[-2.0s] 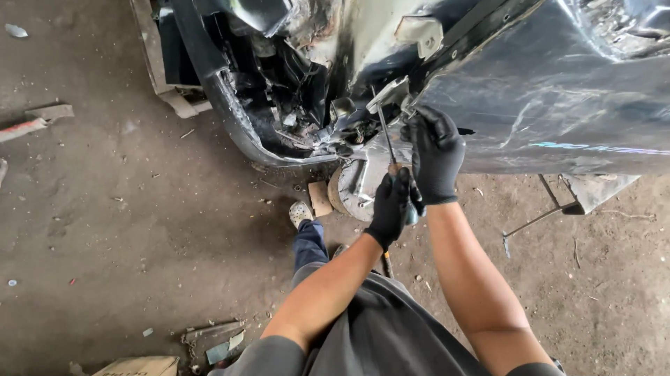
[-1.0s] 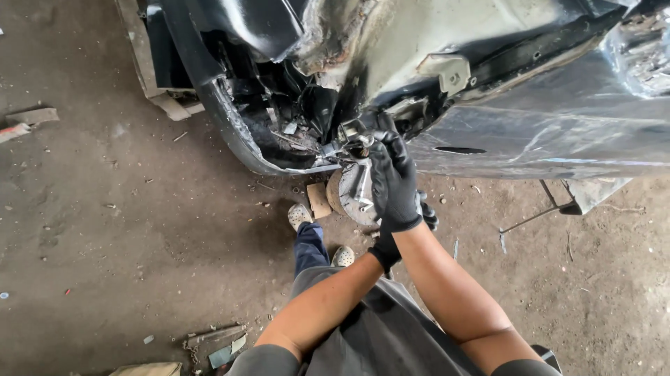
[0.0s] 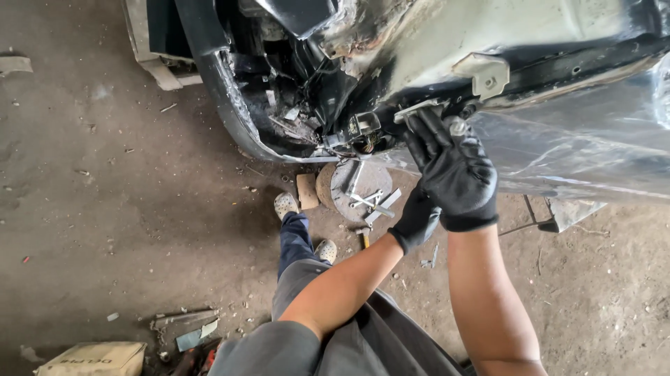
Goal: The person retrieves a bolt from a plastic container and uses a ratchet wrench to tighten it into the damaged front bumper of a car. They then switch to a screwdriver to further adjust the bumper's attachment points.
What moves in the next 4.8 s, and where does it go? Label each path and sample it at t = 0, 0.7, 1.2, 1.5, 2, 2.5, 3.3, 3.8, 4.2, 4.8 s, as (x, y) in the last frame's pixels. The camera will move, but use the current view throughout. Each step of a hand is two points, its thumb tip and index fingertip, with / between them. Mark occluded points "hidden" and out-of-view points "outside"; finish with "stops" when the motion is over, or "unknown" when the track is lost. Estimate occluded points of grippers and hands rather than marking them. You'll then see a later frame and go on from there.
screwdriver with teal handle: (433, 209) (412, 204) (419, 199) (424, 196) (407, 184) (402, 189) (415, 189) (414, 192) (411, 192) (459, 181)
silver bolt with washer: (457, 127) (460, 125) (474, 118) (464, 115) (468, 116) (437, 153) hidden hidden hidden hidden
left hand: (443, 196)/(446, 176) (422, 205)/(428, 202) (446, 199)/(448, 187) (433, 190)/(434, 187) (419, 189)/(418, 201) (411, 199)/(417, 209) (425, 198)/(425, 211) (422, 199)/(424, 211) (423, 200)/(420, 214) (469, 174)/(479, 176)
right hand: (468, 134)/(451, 117) (469, 133)/(458, 115) (483, 131)/(469, 107) (476, 128)/(459, 105) (477, 125)/(459, 107) (436, 159)/(438, 150) (384, 137)/(382, 138) (387, 132)/(382, 138) (377, 142)/(374, 134) (392, 124)/(376, 130)

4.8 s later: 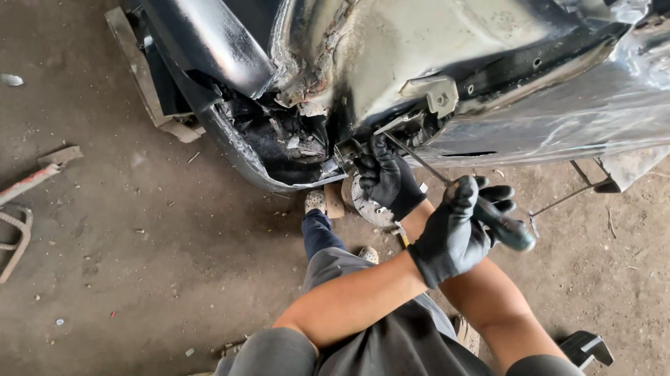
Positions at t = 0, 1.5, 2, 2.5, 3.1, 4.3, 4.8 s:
screwdriver with teal handle: (454, 188) (419, 198) (421, 200) (409, 199) (409, 206) (412, 229) (394, 226)
silver bolt with washer: hidden hidden hidden hidden hidden (438, 168) (401, 155)
left hand: (463, 180)/(476, 179) (443, 189)/(443, 202) (437, 200)/(443, 216) (424, 196)/(430, 211) (426, 208)/(432, 222) (415, 213)/(422, 228) (407, 222)/(411, 245)
right hand: (376, 139)/(362, 148) (380, 146)/(371, 148) (379, 148)/(378, 153) (375, 147)/(372, 153) (381, 143)/(378, 145) (432, 178)/(451, 165) (399, 167)/(415, 151)

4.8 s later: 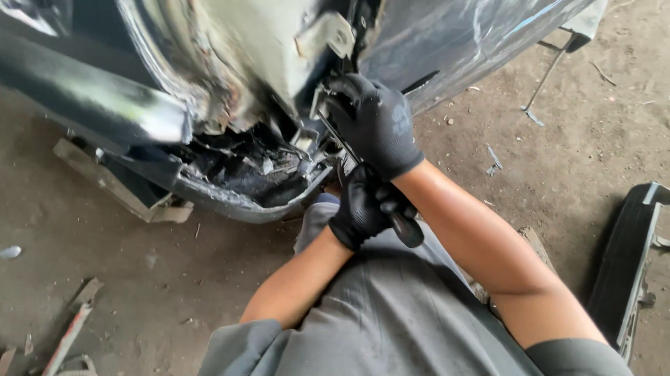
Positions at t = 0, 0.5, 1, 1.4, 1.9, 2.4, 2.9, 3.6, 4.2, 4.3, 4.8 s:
screwdriver with teal handle: (366, 172) (354, 180) (358, 179) (361, 178) (365, 176) (366, 187) (351, 180) (347, 165) (344, 167) (354, 181) (349, 175)
silver bolt with washer: (326, 92) (297, 74) hidden hidden hidden hidden hidden hidden hidden hidden hidden
left hand: (378, 162)/(390, 182) (357, 140)/(366, 154) (358, 134)/(382, 130) (367, 143)/(392, 141) (366, 151)/(362, 162) (363, 150)/(378, 149) (351, 145)/(354, 156) (349, 146)/(345, 162) (348, 143)/(345, 161) (354, 146)/(356, 162) (350, 148)/(350, 164)
right hand: (330, 105)/(336, 82) (299, 68)/(299, 66) (317, 65)/(317, 68) (316, 59)/(319, 62) (307, 58)/(310, 66) (319, 59)/(312, 72) (309, 65)/(307, 74) (290, 61)/(288, 75) (297, 66)/(294, 76) (305, 68)/(303, 75) (308, 76)/(309, 80)

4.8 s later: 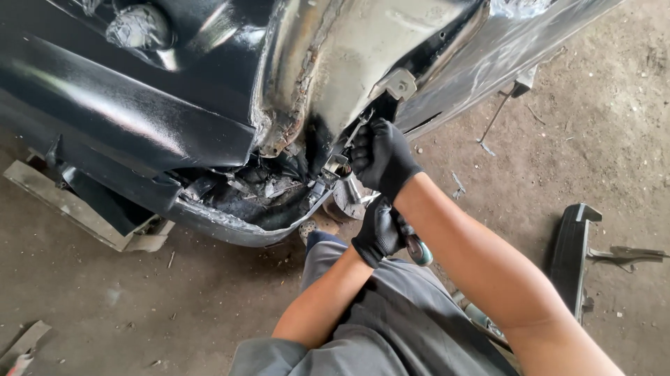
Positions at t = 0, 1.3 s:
screwdriver with teal handle: (396, 214) (381, 220)
left hand: (394, 189)/(398, 204) (393, 229)/(400, 235)
right hand: (367, 128)/(372, 133) (425, 225)/(412, 223)

